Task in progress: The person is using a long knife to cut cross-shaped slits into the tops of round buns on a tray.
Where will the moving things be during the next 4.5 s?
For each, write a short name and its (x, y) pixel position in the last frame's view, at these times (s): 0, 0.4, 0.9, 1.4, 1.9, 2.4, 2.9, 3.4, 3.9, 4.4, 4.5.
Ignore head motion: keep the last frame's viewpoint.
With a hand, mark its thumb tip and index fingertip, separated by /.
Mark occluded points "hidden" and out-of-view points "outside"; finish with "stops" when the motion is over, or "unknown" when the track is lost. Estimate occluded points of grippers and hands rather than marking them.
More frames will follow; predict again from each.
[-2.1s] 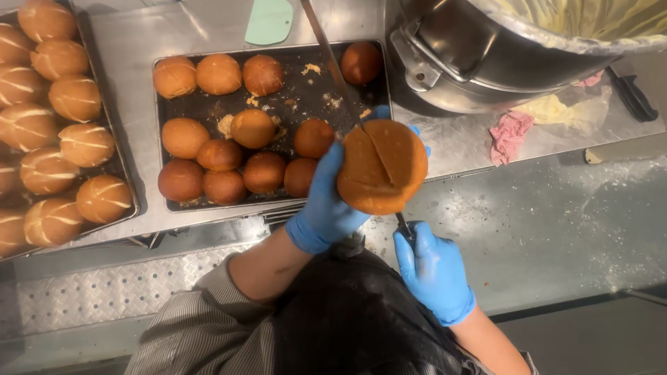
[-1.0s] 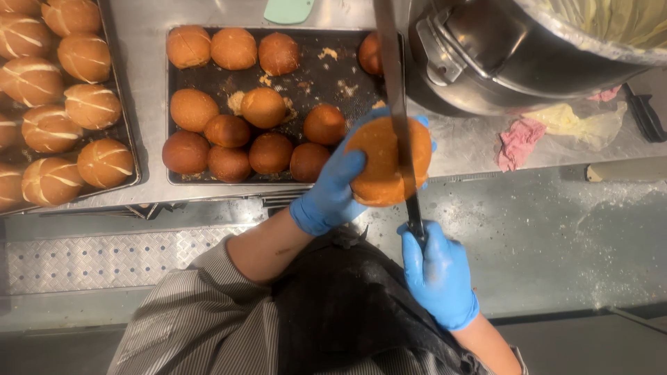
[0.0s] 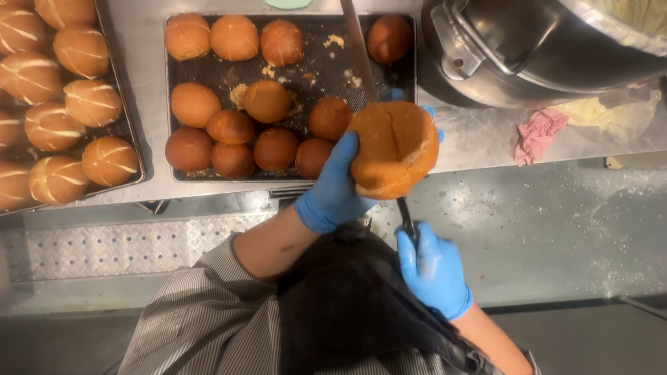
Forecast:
long serrated knife with black handle: (374, 109) (351, 100) (427, 147) (444, 158) (425, 154) (361, 107) (372, 121) (367, 119) (354, 122) (358, 127) (371, 131)
golden round bun: (392, 149) (356, 125) (339, 62) (330, 48) stops
dark brown round bun: (389, 39) (389, 39) (389, 39) (385, 38) (379, 48) (323, 117) (348, 168) (370, 164) (347, 175) (361, 182) (359, 180)
left hand: (347, 131)/(401, 113) (344, 127)/(340, 102) (333, 49)/(328, 48) (386, 65)/(377, 39) (351, 58)/(359, 66) (291, 121)/(353, 108) (336, 158)/(389, 132) (340, 156)/(398, 137) (317, 141)/(382, 116) (332, 133)/(378, 129) (327, 130)/(380, 131)
right hand: (399, 239)/(406, 234) (395, 217)/(388, 227) (443, 237)/(439, 240) (450, 241)/(445, 242) (442, 244)/(446, 241) (399, 237)/(401, 226) (398, 241)/(401, 234) (403, 236)/(411, 234) (402, 246)/(409, 242) (421, 252)/(427, 246) (430, 252)/(439, 247)

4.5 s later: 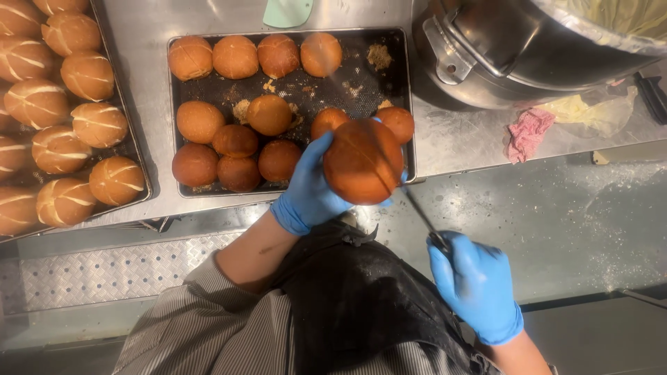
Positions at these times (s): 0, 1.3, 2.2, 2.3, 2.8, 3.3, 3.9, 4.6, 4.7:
long serrated knife with black handle: (365, 130) (369, 126) (359, 120) (422, 126) (397, 122) (405, 119) (380, 124) (403, 108) (451, 118)
dark brown round bun: (363, 161) (373, 154) (360, 156) (353, 151) (388, 160) (409, 161) (395, 154) (364, 106) (372, 93)
left hand: (322, 130)/(374, 129) (333, 141)/(384, 124) (320, 131)/(369, 122) (305, 124)/(370, 115) (351, 149)/(388, 118) (374, 138)/(414, 125) (353, 133)/(393, 104) (355, 115)/(354, 89) (365, 96)/(361, 77)
right hand: (429, 244)/(437, 239) (409, 252)/(414, 248) (439, 246)/(448, 235) (448, 249)/(450, 240) (413, 249)/(415, 240) (416, 237)/(420, 230) (403, 248)/(408, 243) (420, 212)/(426, 208) (445, 222)/(450, 218)

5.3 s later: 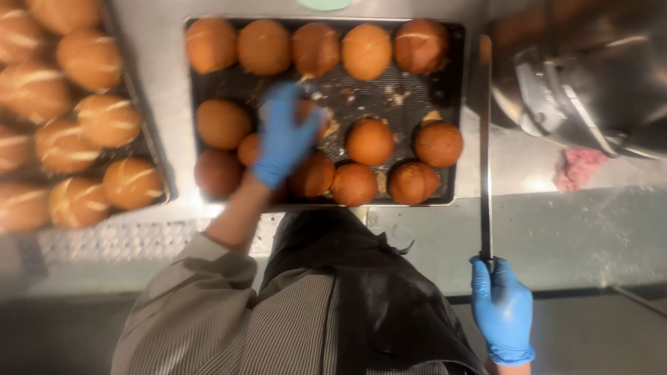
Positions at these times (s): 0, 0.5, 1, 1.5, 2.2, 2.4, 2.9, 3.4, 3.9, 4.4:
long serrated knife with black handle: (486, 167) (453, 188) (461, 185) (465, 193) (487, 168) (495, 158) (469, 125) (446, 119) (450, 124) (484, 141)
golden oval bun: (223, 123) (263, 90) (320, 70) (558, 170) hidden (644, 312) hidden hidden outside hidden
left hand: (320, 113)/(309, 89) (267, 90)/(248, 70) (303, 65)/(288, 30) (354, 66)/(343, 54) (455, 175)/(484, 137) (427, 164)/(465, 135) (438, 190)/(479, 141) (441, 196)/(480, 136) (446, 224)/(455, 158) (403, 139)/(484, 134)
right hand: (476, 264)/(478, 259) (456, 268)/(462, 264) (451, 273)/(456, 273) (458, 283)/(462, 289) (468, 298)/(470, 286) (469, 290)/(467, 279) (456, 263)/(465, 259) (443, 264)/(452, 263) (455, 269)/(454, 262) (471, 282)/(477, 277)

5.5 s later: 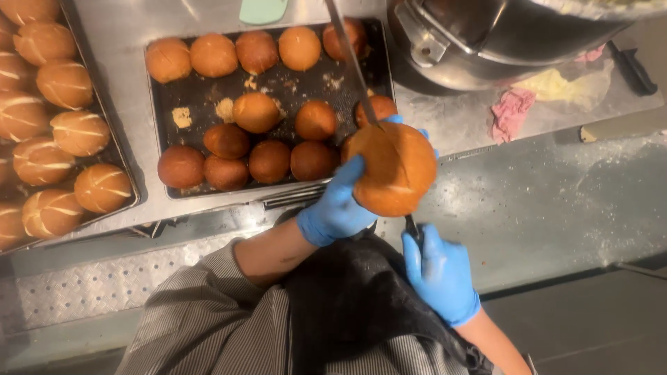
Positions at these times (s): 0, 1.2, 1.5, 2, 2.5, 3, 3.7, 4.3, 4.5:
long serrated knife with black handle: (375, 125) (403, 114) (390, 119) (364, 103) (311, 87) (291, 81) (346, 92) (382, 92) (377, 87)
golden oval bun: (391, 169) (386, 166) (379, 157) (372, 144) (313, 113) (205, 111) (165, 89) stops
dark brown round bun: (226, 141) (226, 141) (226, 141) (226, 141) (226, 141) (226, 141) (234, 122) (254, 44) (290, 48)
left hand: (353, 154)/(404, 127) (357, 170)/(395, 121) (346, 157)/(383, 113) (329, 133)/(373, 101) (305, 123)/(310, 97) (200, 108)/(198, 98) (265, 130)/(252, 100) (248, 63)/(277, 63) (262, 83)/(308, 77)
right hand: (406, 237)/(414, 236) (410, 239)/(410, 234) (408, 248)/(409, 239) (391, 219)/(392, 212) (360, 189)/(369, 188) (321, 165)/(328, 156) (346, 178)/(350, 173) (382, 197)/(383, 188) (387, 203)/(384, 192)

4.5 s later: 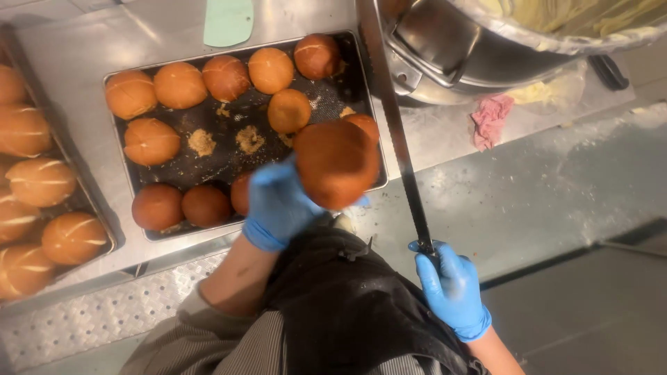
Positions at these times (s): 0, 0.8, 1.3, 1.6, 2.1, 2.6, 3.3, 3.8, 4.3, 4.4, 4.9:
long serrated knife with black handle: (396, 135) (413, 157) (405, 167) (396, 157) (392, 153) (409, 163) (397, 162) (377, 159) (380, 180) (380, 163) (367, 167)
dark brown round bun: (336, 164) (452, 212) (452, 223) (464, 245) (459, 253) (426, 249) (451, 272) (441, 257) (419, 250) (441, 264) (395, 224)
left hand: (286, 163)/(328, 141) (400, 199)/(429, 168) (385, 200)/(412, 167) (400, 209)/(426, 179) (408, 259)/(399, 195) (350, 185)/(414, 165) (388, 228)/(426, 189) (369, 211)/(407, 158) (361, 212)/(400, 162) (391, 232)/(415, 168) (346, 175)/(385, 169)
right hand: (420, 258)/(416, 245) (455, 274)/(456, 266) (450, 289)/(454, 284) (443, 273)/(453, 274) (447, 285)/(443, 283) (460, 285)/(463, 277) (447, 279)/(456, 278) (432, 268)/(440, 264) (439, 291)/(446, 287) (438, 281)/(445, 278) (451, 277)/(455, 266)

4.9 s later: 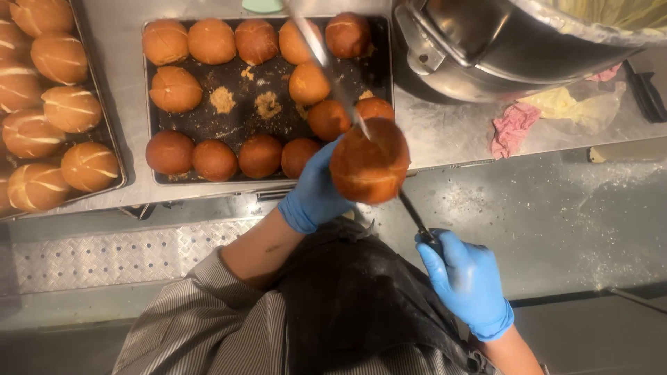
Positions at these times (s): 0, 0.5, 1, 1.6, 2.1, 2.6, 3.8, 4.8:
long serrated knife with black handle: (360, 125) (416, 121) (397, 121) (380, 135) (385, 123) (374, 109) (383, 107) (397, 145)
dark brown round bun: (369, 160) (360, 151) (390, 161) (368, 132) (385, 156) (390, 161) (256, 111) (226, 96)
golden round bun: (308, 83) (308, 83) (308, 83) (308, 83) (308, 83) (308, 83) (308, 83) (341, 107)
left hand: (338, 131)/(377, 129) (313, 123)/(380, 121) (355, 145)/(411, 127) (326, 117)/(396, 97) (346, 143)/(399, 135) (354, 152)/(397, 140) (279, 120)/(245, 82) (332, 123)/(339, 102)
right hand: (420, 247)/(426, 237) (435, 245)/(436, 231) (412, 242)/(413, 230) (411, 251)/(413, 245) (405, 244)/(404, 237) (398, 223)/(404, 219) (420, 208)/(426, 205) (424, 254)/(423, 244)

